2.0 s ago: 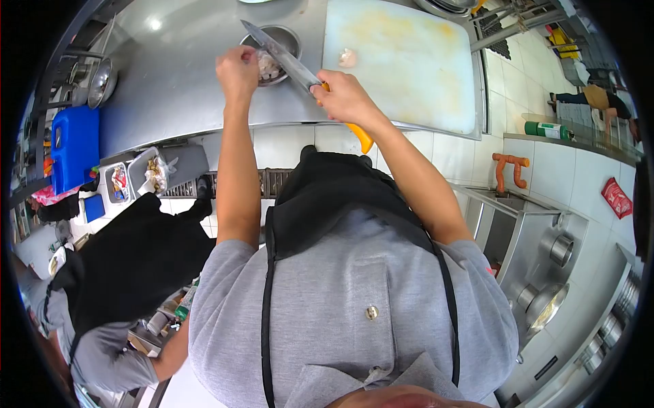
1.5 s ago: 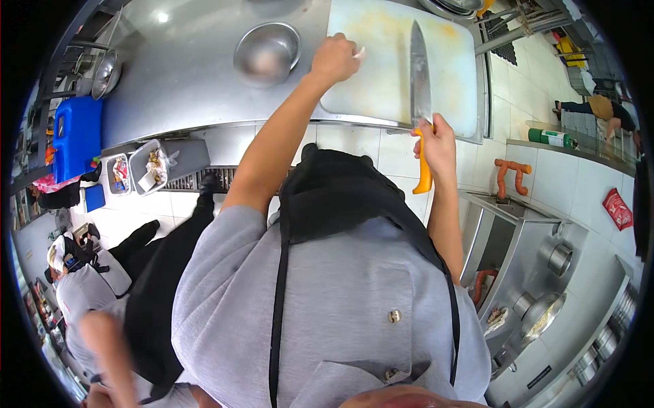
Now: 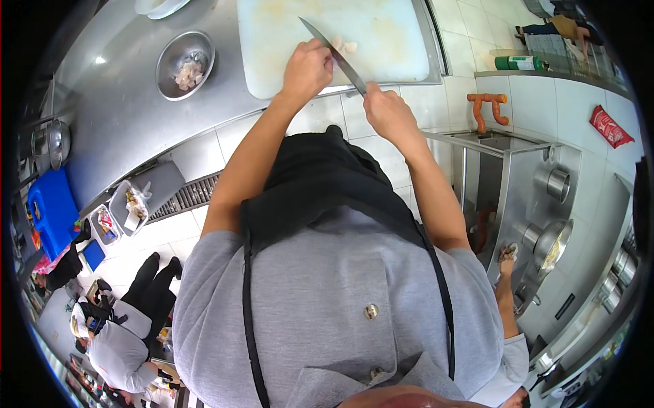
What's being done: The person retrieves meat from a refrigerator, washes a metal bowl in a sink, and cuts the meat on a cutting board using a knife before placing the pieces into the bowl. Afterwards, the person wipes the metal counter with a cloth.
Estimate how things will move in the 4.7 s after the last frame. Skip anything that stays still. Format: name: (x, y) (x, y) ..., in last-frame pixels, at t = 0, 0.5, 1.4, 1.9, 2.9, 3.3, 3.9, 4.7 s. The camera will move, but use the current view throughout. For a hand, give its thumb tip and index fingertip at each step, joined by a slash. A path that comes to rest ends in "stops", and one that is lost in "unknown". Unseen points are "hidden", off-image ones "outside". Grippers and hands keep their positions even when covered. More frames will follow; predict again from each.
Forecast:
chef's knife with yellow handle: (354, 79) (392, 91) (381, 97) (376, 98) (357, 84) (372, 97) (368, 102) (356, 99)
left hand: (329, 61)/(330, 57) (316, 40)/(323, 31) (317, 52)/(314, 49) (333, 64)/(336, 56) (329, 52)/(333, 49) (325, 52)/(328, 46) (320, 54)/(321, 48) (308, 56)/(308, 48)
right hand: (370, 101)/(376, 99) (402, 111)/(408, 115) (389, 116)/(395, 121) (384, 117)/(389, 121) (370, 109)/(373, 106) (387, 126)/(389, 125) (381, 128)/(385, 126) (371, 128)/(376, 125)

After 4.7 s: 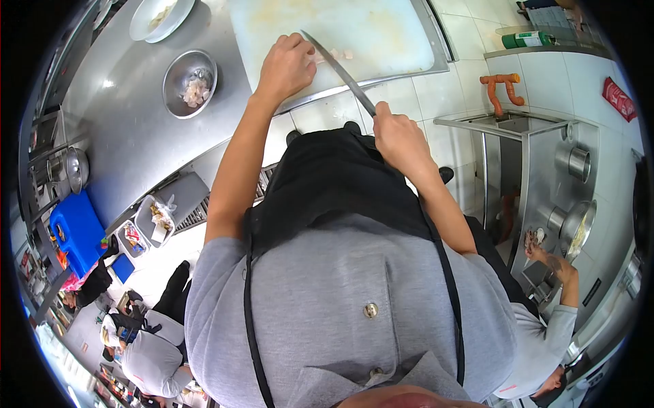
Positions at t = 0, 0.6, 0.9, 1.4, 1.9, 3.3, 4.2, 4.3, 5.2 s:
chef's knife with yellow handle: (362, 98) (362, 99) (345, 91) (341, 89) (353, 82) (245, 81) (297, 50) (328, 31) (349, 25)
small steel bowl: (190, 85) (190, 85) (190, 85) (190, 85) (190, 85) (190, 85) (193, 83) (194, 75) outside
raw pale pink meat: (327, 56) (314, 60) (323, 56) (322, 56) (314, 60) (184, 78) (196, 91) (197, 86) outside
left hand: (309, 61)/(308, 53) (303, 66)/(303, 58) (302, 64)/(302, 58) (300, 63)/(298, 56) (286, 70)/(284, 60) (188, 83)/(170, 77) (180, 107)/(177, 110) (180, 99)/(176, 102) outside
right hand: (381, 126)/(386, 122) (380, 127)/(385, 125) (361, 111)/(367, 108) (362, 111)/(365, 109) (372, 107)/(378, 104) (253, 98)/(264, 96) (287, 64)/(295, 53) (327, 51)/(334, 40) (446, 112)/(456, 99)

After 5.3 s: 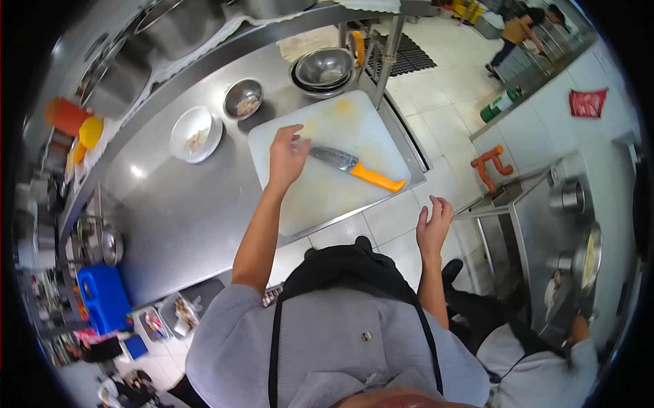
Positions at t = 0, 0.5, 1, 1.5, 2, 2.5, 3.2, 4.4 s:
off-white wiping cloth: (305, 44) (305, 44) (289, 54) (275, 90) (252, 170) (224, 166) (222, 246) (218, 247)
left hand: (308, 143)/(301, 127) (237, 300)/(225, 297) (305, 337)/(300, 342) (209, 274)/(197, 272) (256, 182)/(242, 173) (204, 255)/(204, 244) (183, 297)/(186, 292) (222, 258)/(201, 243)
right hand: (426, 209)/(432, 198) (376, 127)/(371, 114) (284, 51)/(283, 45) (313, 4)/outside (252, 136)/(241, 127) (221, 150)/(209, 146) (234, 260)/(229, 244) (247, 246)/(240, 233)

